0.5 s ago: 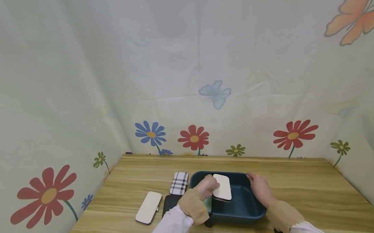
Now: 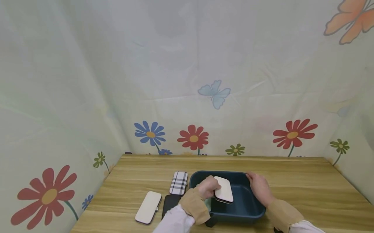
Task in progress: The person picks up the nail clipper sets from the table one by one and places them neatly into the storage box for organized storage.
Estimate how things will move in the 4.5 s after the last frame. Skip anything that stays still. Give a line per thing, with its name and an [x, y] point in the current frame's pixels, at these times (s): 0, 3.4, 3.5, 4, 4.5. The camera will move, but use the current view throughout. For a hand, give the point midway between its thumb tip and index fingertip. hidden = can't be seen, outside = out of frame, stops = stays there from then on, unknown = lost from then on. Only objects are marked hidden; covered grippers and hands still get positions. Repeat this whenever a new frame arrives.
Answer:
white nail clipper case: [223, 190] [226, 199] stops

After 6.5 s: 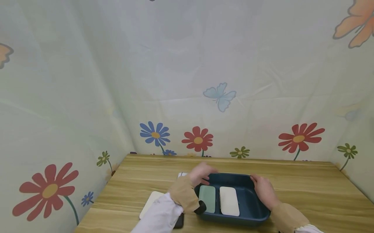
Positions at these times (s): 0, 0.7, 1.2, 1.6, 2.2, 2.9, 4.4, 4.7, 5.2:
left hand: [218, 169] [196, 168] [188, 169] [185, 170] [181, 171] [182, 172] stops

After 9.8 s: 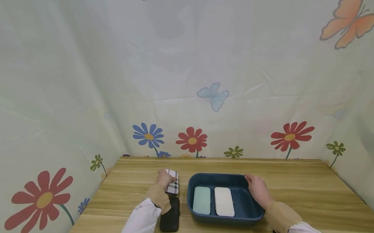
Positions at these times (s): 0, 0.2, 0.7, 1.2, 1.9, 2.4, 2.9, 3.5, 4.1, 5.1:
plaid nail clipper case: [172, 182] [173, 180] [173, 179] [173, 179] [175, 177] [179, 176] [184, 174] [190, 174] [195, 175] [201, 177]
left hand: [172, 173] [173, 171] [172, 170] [173, 169] [175, 167] [178, 166] [185, 166] [191, 166] [196, 166] [201, 167]

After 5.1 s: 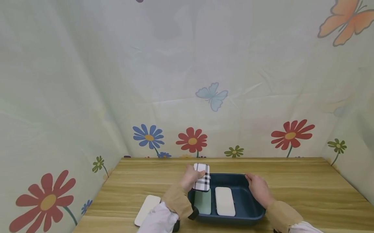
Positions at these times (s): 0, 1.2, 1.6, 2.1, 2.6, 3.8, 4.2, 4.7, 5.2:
plaid nail clipper case: [202, 177] [208, 180] [211, 181] [215, 183] [217, 184] [223, 186] [225, 187] [228, 187] [230, 188]
left hand: [201, 167] [208, 169] [211, 171] [213, 172] [214, 173] [219, 176] [220, 177] stops

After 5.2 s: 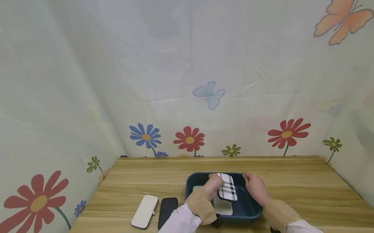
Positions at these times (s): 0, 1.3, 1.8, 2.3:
plaid nail clipper case: [227, 187] [234, 191] [238, 193] [240, 195]
left hand: [219, 178] [227, 182] [231, 184] [232, 185]

